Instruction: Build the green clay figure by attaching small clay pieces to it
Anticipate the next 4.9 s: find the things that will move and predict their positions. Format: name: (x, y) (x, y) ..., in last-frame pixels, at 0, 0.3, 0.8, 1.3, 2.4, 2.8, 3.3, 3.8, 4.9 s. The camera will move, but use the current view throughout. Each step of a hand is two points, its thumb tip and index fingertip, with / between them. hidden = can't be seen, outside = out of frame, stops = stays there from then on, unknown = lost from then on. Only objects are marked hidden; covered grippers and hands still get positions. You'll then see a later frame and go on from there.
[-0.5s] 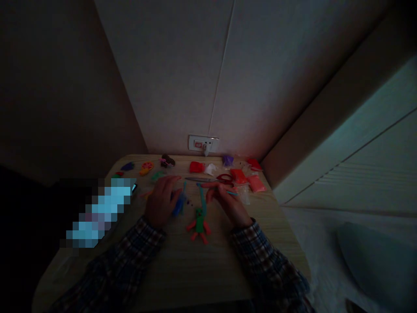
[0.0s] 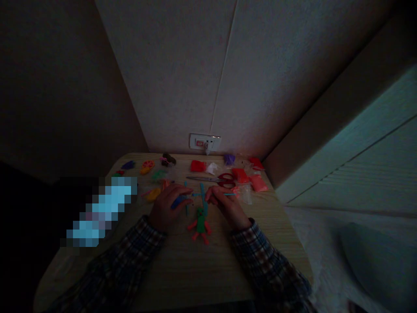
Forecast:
teal sculpting tool: (215, 195) (221, 196) (209, 195) hidden (213, 185) stops
left hand: (191, 199)/(192, 194) (191, 199)/(193, 201) (188, 194)/(188, 199) (190, 197)/(190, 203) (198, 206)/(194, 213) (197, 206)/(196, 205) (195, 202)/(191, 203) (192, 197)/(188, 197) (190, 196)/(186, 198)
right hand: (213, 188)/(205, 201) (209, 190)/(203, 206) (218, 202)/(205, 197) (216, 195)/(204, 191) (199, 209)/(197, 211) (200, 206)/(197, 207) (206, 199)/(203, 200) (210, 196)/(205, 198) (208, 203)/(199, 203)

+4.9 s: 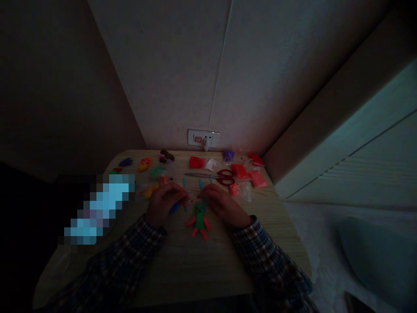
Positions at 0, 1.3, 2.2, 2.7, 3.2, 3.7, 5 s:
green clay figure with orange limbs: (199, 220) (213, 205) (211, 212) stops
left hand: (189, 193)/(184, 195) (192, 198)/(190, 199) (192, 200)/(190, 204) (192, 200)/(191, 201) (194, 201)/(193, 205) (196, 204)/(195, 206) (196, 205)/(194, 208)
right hand: (206, 199)/(197, 200) (217, 189)/(214, 189) (212, 194)/(208, 194) stops

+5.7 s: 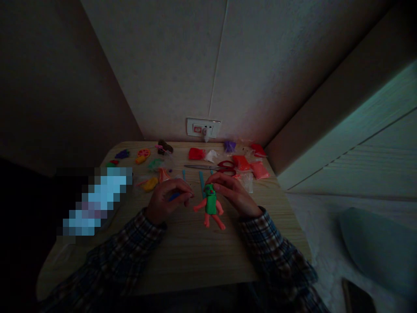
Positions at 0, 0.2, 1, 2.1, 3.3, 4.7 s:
left hand: (194, 194)/(192, 198) (194, 195)/(191, 198) (194, 195)/(193, 199) (200, 200)/(197, 202) (192, 190)/(189, 187) (191, 192)/(189, 194)

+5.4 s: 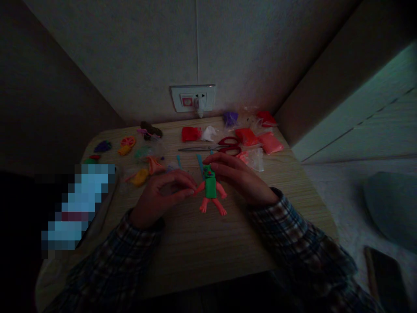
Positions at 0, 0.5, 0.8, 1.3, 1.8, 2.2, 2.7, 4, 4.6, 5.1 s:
green clay figure with orange limbs: (210, 186) (210, 188) (210, 188) (211, 186) (203, 183) (203, 183) (204, 184) (198, 182) stops
small dark blue clay piece: (196, 190) (195, 191) (195, 191) (194, 192) (183, 180) (185, 183) (184, 183) hidden hidden hidden
left hand: (195, 190)/(195, 194) (200, 195)/(196, 196) (199, 195)/(195, 196) (194, 190)/(192, 179) (186, 184)/(183, 179) (189, 185)/(187, 181) (181, 182)/(186, 181) (191, 181)/(184, 176) (192, 181)/(186, 176) (190, 181)/(181, 172)
right hand: (208, 167)/(205, 165) (207, 168)/(205, 167) (207, 168)/(205, 167) (208, 166)/(205, 165) (208, 165)/(205, 162) (207, 165)/(204, 162) (209, 164)/(205, 162) (202, 175)/(199, 163) (199, 180)/(197, 162) (199, 178)/(198, 161)

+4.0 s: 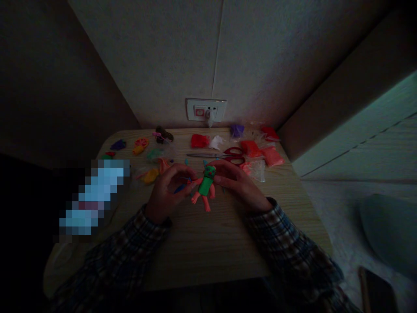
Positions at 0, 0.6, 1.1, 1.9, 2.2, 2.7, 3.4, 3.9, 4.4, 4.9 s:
left hand: (200, 183)/(194, 178) (201, 183)/(195, 178) (199, 183)/(192, 174) (194, 183)/(193, 180) (196, 186)/(193, 188) (197, 190)/(194, 192) (198, 191)/(194, 193) (198, 190)/(193, 192) (197, 194)/(194, 194) (194, 186)/(191, 187)
right hand: (210, 179)/(208, 168) (207, 183)/(206, 166) (208, 181)/(207, 166) (208, 183)/(205, 169) (209, 184)/(206, 171) (208, 187)/(204, 174) stops

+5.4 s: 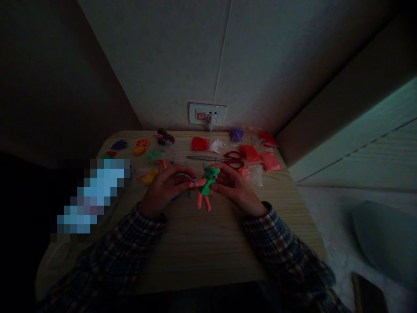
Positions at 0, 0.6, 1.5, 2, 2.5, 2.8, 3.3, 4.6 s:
left hand: (194, 184)/(192, 174) (195, 182)/(194, 180) (196, 185)/(193, 182) (196, 185)/(194, 183) (198, 189)/(195, 182) (198, 188)/(195, 183) (196, 186)/(196, 178) (198, 189)/(201, 173)
right hand: (209, 188)/(209, 173) (208, 186)/(211, 172) (208, 188)/(211, 172) (208, 188)/(210, 171) (209, 180)/(208, 172) (210, 178)/(206, 174) (210, 180)/(206, 173) (209, 183)/(203, 171)

